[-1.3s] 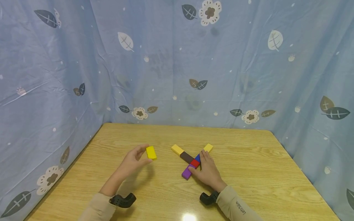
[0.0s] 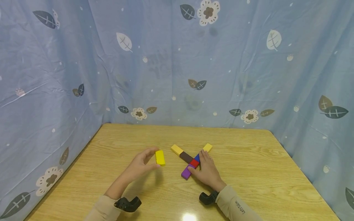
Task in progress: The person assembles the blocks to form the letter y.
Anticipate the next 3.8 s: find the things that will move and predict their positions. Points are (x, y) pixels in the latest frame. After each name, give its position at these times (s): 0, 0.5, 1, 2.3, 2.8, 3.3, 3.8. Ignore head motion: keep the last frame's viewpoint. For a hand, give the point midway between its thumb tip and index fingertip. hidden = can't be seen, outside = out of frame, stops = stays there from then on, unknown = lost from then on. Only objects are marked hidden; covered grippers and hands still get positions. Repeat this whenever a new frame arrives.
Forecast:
yellow rectangular block: (160, 158) (165, 162) (169, 167) (178, 182) (178, 185) (179, 185) hidden
left hand: (160, 157) (165, 161) (169, 166) (179, 181) stops

